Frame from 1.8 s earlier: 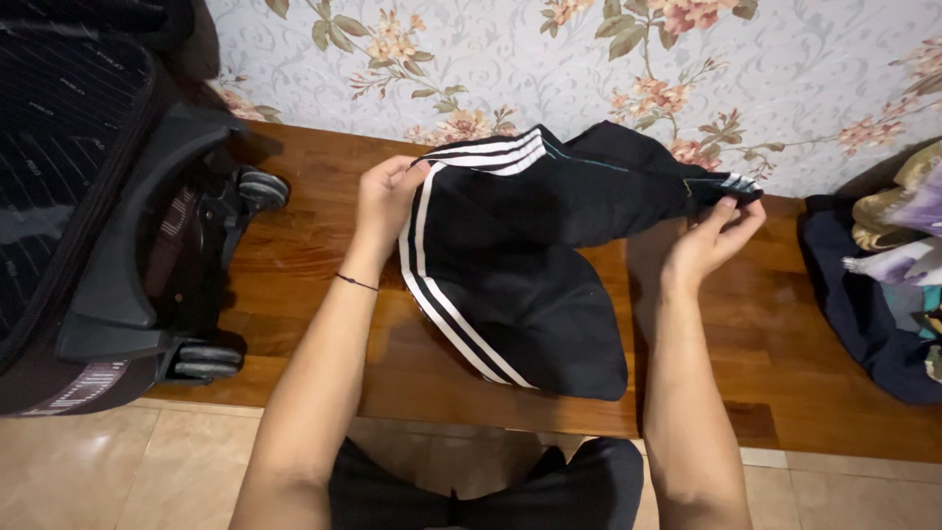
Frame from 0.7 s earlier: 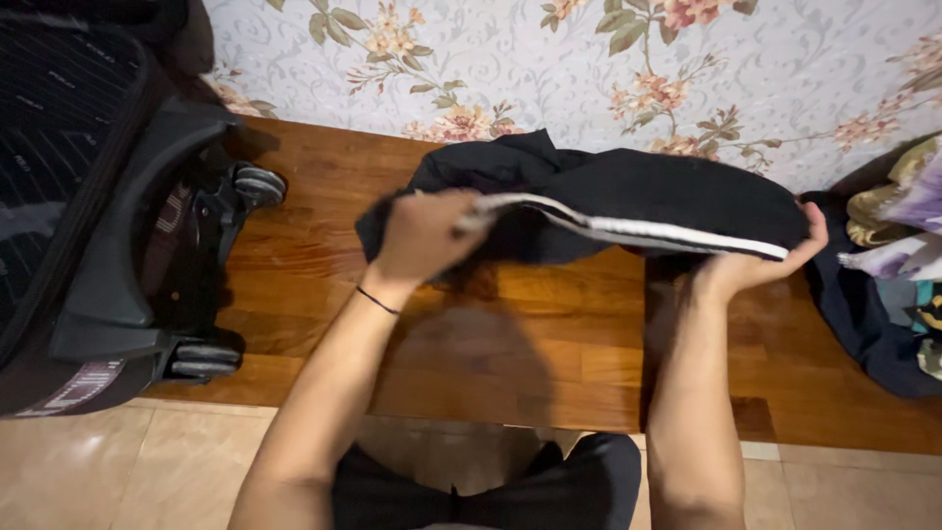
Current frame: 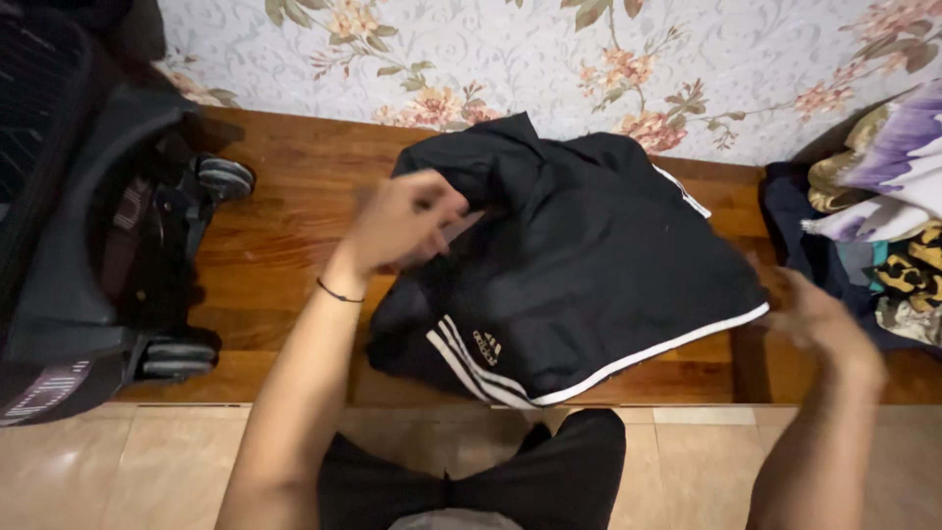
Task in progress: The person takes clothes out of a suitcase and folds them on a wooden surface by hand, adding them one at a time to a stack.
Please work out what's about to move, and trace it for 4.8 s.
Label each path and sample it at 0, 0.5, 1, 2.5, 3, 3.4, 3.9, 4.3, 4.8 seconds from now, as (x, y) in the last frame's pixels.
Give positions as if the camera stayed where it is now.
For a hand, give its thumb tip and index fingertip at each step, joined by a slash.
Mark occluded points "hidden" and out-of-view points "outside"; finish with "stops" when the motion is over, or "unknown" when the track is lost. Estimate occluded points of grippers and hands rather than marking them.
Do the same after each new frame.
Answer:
black shorts with white stripes: (574, 265) (560, 246) (556, 269) (538, 256) (543, 263) (533, 260) (550, 266) (549, 266) (578, 258)
left hand: (461, 208)/(458, 208) (414, 173)/(410, 157) (437, 205)/(428, 182) (419, 201)/(393, 175) (444, 208)/(432, 194) (386, 171)/(342, 145) (408, 177)/(386, 170) (403, 240)/(411, 166) (414, 149)/(399, 137)
right hand: (762, 313)/(775, 261) (587, 127)/(614, 96) (558, 186)/(580, 158) (579, 178)/(585, 178) (508, 239)/(517, 210) (513, 199)/(516, 193) (556, 183)/(561, 169) (521, 224)/(539, 186) (548, 192)/(560, 181)

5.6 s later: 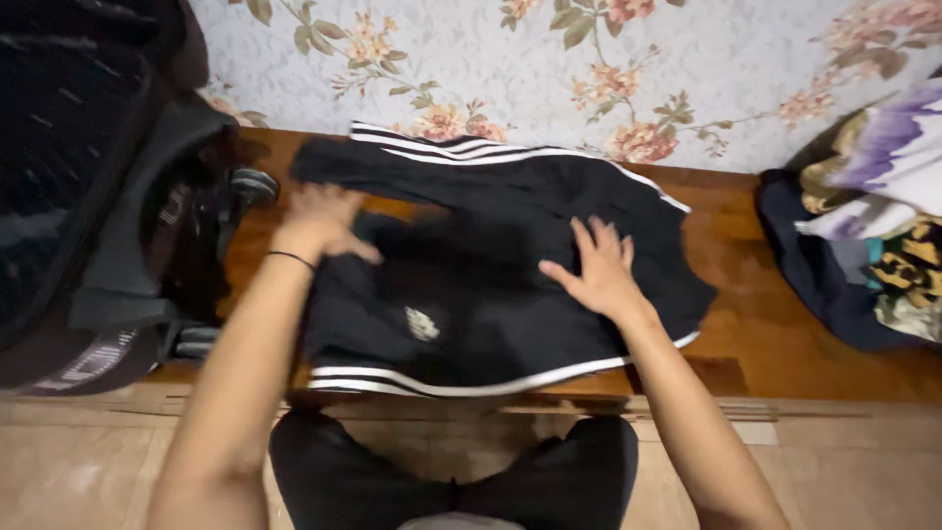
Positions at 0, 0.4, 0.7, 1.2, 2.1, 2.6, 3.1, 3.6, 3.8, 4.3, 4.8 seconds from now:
black shorts with white stripes: (508, 265) (489, 267) (483, 263) (478, 280) (482, 267) (489, 274) (505, 273) (500, 270) stops
left hand: (371, 261)/(365, 199) (376, 236)/(381, 208) (335, 262)/(349, 249) (472, 210)/(473, 179) (500, 245)/(488, 189) (502, 268)/(468, 220) (434, 205)/(406, 166) (446, 195)/(434, 179) (483, 263)/(474, 216) (461, 221)/(453, 194) (474, 271)/(472, 255)
right hand: (544, 268)/(573, 219) (561, 256)/(576, 245) (606, 201)/(633, 177) (626, 198)/(637, 205) (571, 183)/(605, 144) (558, 247)/(588, 194) (529, 207)/(552, 181) (538, 221)/(551, 179) (537, 215)/(551, 183) (516, 254)/(530, 206) (516, 246)/(539, 200)

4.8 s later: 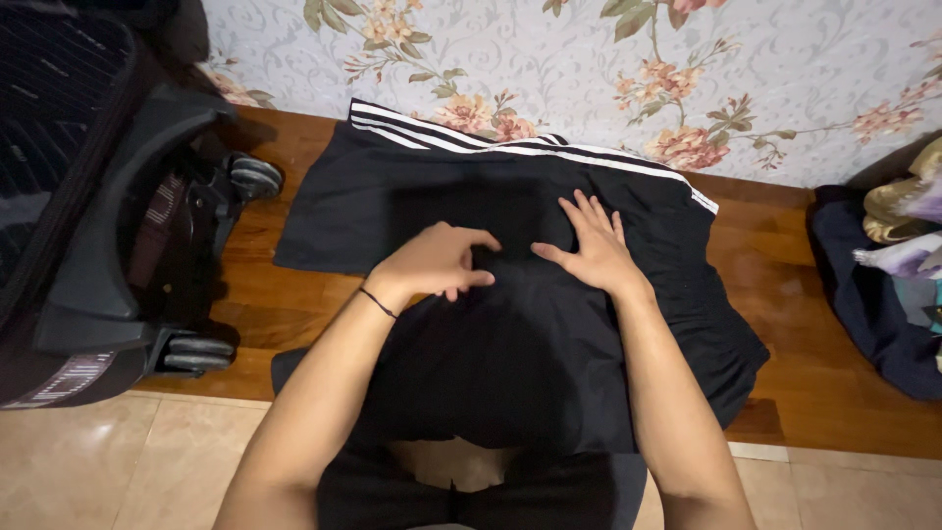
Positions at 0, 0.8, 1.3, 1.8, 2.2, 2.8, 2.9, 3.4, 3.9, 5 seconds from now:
black shorts with white stripes: (515, 287) (515, 283) (504, 259) (498, 262) (487, 269) (490, 271) (491, 273) (486, 266) (490, 236) (607, 242)
left hand: (491, 285)/(489, 265) (487, 263)/(494, 256) (452, 168)/(453, 158) (457, 177)/(449, 167) (444, 177)/(441, 161) (440, 187)/(440, 169) (440, 186)/(438, 171) (441, 199)/(446, 181) (374, 130)/(370, 107) (437, 165)/(430, 154)
right hand: (537, 253)/(565, 201) (560, 228)/(573, 205) (610, 249)/(642, 252) (631, 239)/(660, 235) (634, 175)/(662, 169) (659, 197)/(674, 151) (652, 200)/(676, 151) (675, 184)/(692, 163) (686, 147)/(709, 127) (574, 203)/(611, 161)

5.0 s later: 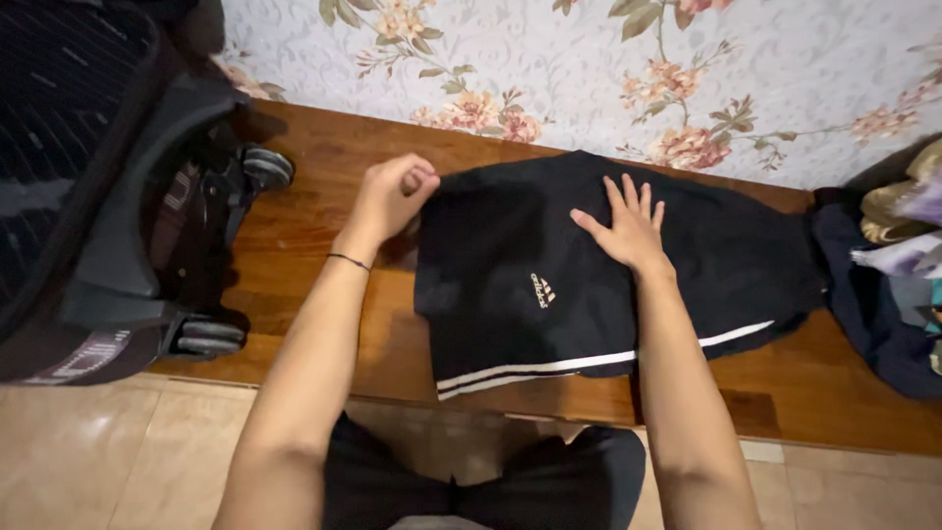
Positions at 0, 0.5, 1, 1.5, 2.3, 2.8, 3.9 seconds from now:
black shorts with white stripes: (603, 265) (590, 279) (598, 277) (599, 279) (588, 275) (591, 268) (607, 267)
left hand: (436, 188)/(429, 177) (436, 184)/(426, 180) (439, 172)/(423, 177) (436, 173)/(429, 199) (499, 262)/(494, 216) (409, 161)/(407, 159) (435, 206)/(408, 186)
right hand: (570, 226)/(605, 185) (551, 251)/(569, 205) (479, 297)/(469, 270) (619, 200)/(612, 199) (589, 211)/(579, 211) (482, 329)/(486, 304) (540, 272)/(534, 255)

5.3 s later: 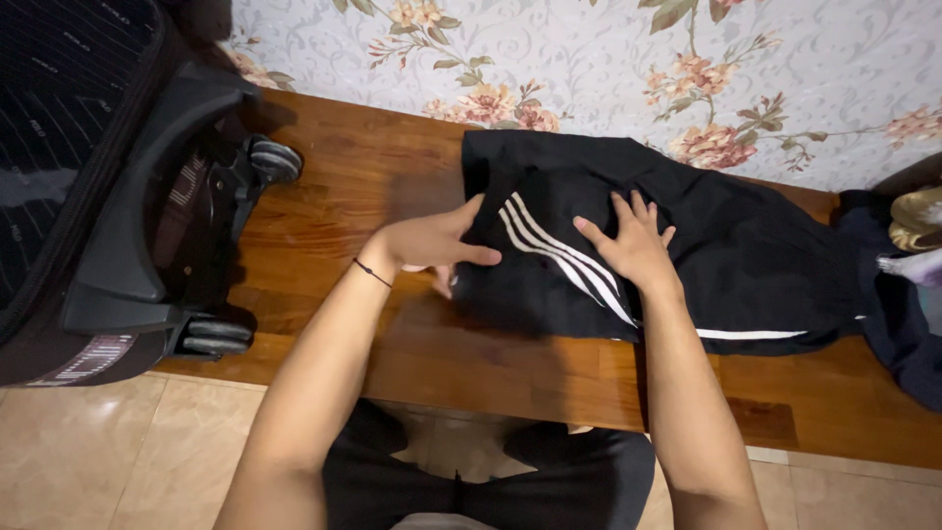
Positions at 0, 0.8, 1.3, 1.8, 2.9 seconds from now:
black shorts with white stripes: (648, 243) (641, 255) (639, 248) (595, 244) (585, 241)
left hand: (495, 253)/(505, 176) (472, 169)/(471, 161) (484, 187)/(472, 186) (410, 135)/(401, 137) (385, 148)/(389, 121)
right hand: (578, 226)/(617, 195) (526, 298)/(520, 288) (502, 287)/(525, 222) (511, 272)/(514, 222) (454, 344)/(456, 338)

